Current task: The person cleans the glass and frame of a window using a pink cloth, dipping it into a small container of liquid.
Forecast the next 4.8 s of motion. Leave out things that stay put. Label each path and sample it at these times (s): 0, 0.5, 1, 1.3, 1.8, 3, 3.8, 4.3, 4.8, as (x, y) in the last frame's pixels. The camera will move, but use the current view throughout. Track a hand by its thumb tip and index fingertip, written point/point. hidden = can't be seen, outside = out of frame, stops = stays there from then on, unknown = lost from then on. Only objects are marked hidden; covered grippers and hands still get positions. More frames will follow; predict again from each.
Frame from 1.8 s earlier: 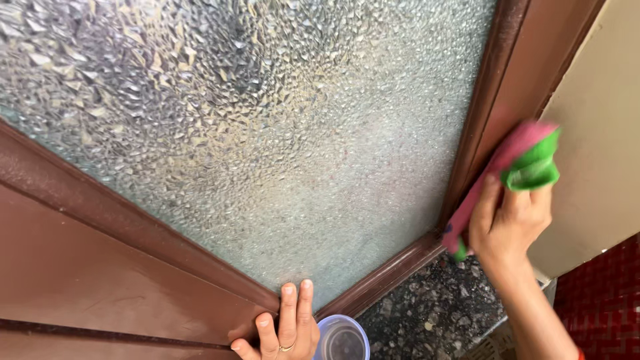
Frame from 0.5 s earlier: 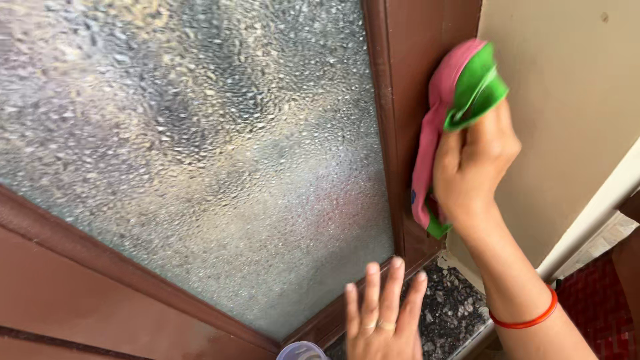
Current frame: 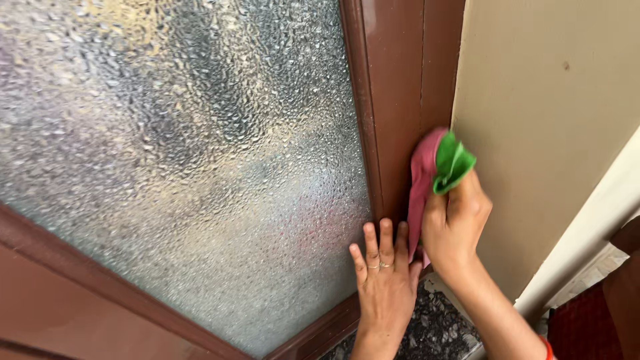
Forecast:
pink cloth with green trim: (435, 175) (436, 62) (438, 214) (429, 243) (461, 108) (272, 241) (262, 164) (357, 177) (330, 294)
left hand: (422, 262)/(401, 224) (410, 257)/(404, 233) (404, 264)/(406, 236) (404, 272)/(405, 244) (436, 335)/(432, 303) outside outside/(257, 353) outside/(260, 350) (258, 358)/(259, 343)
right hand: (445, 179)/(442, 150) (483, 51)/(475, 43) (451, 221)/(447, 198) (441, 258)/(439, 247) (393, 165)/(418, 109) (240, 315)/(232, 266) (194, 251)/(174, 219) (288, 176)/(303, 141) (299, 319)/(309, 282)

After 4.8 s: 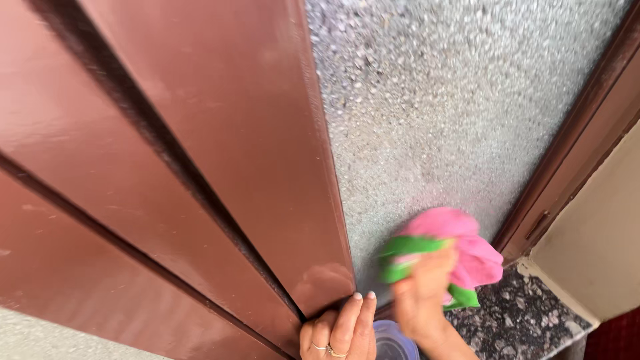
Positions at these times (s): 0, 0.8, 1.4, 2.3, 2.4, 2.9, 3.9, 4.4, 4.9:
pink cloth with green trim: (443, 255) (464, 271) (319, 359) (282, 294) (277, 199) (317, 325) (294, 167) (310, 327) (86, 225)
small translucent purple plastic container: (393, 344) (393, 344) (423, 331) (466, 313) (457, 323) (457, 323) (457, 323) (457, 323) hidden
left hand: (361, 307)/(364, 292) (360, 303)/(365, 287) outside/(335, 324) (213, 349)/(258, 282) (246, 256)/(229, 231) (312, 341)/(320, 311) (270, 233)/(263, 200) (294, 342)/(283, 312) (96, 256)/(39, 199)
right hand: (400, 275)/(414, 238) (457, 289)/(455, 280) outside/(384, 338) (455, 320)/(454, 289) (405, 334)/(407, 299) (346, 342)/(338, 293) (309, 342)/(342, 273) (317, 341)/(332, 278) (304, 352)/(339, 280)

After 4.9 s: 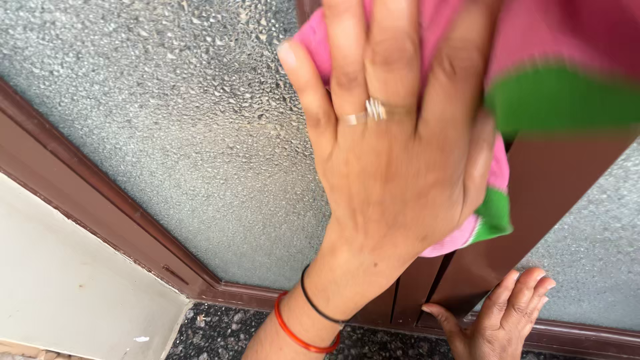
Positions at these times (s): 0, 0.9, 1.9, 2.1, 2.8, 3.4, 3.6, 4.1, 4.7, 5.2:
pink cloth with green trim: (490, 90) (448, 139) (347, 293) (348, 306) (347, 306) (328, 296) (324, 286) stops
left hand: (474, 121)/(465, 50) (416, 82)/(385, 40) (359, 285)/(337, 255) (358, 302)/(345, 271) (351, 301)/(340, 280) (346, 293)/(330, 271) (341, 283)/(320, 266) (331, 290)/(321, 270) (340, 283)/(323, 266) (332, 284)/(318, 271)
right hand: (429, 309)/(516, 272) (423, 304)/(511, 273) (420, 300)/(510, 271) (418, 303)/(502, 271) (417, 299)/(505, 272) (379, 298)/(370, 272) (377, 299)/(371, 275) (372, 299)/(373, 274) (385, 296)/(395, 264) (378, 295)/(393, 264)

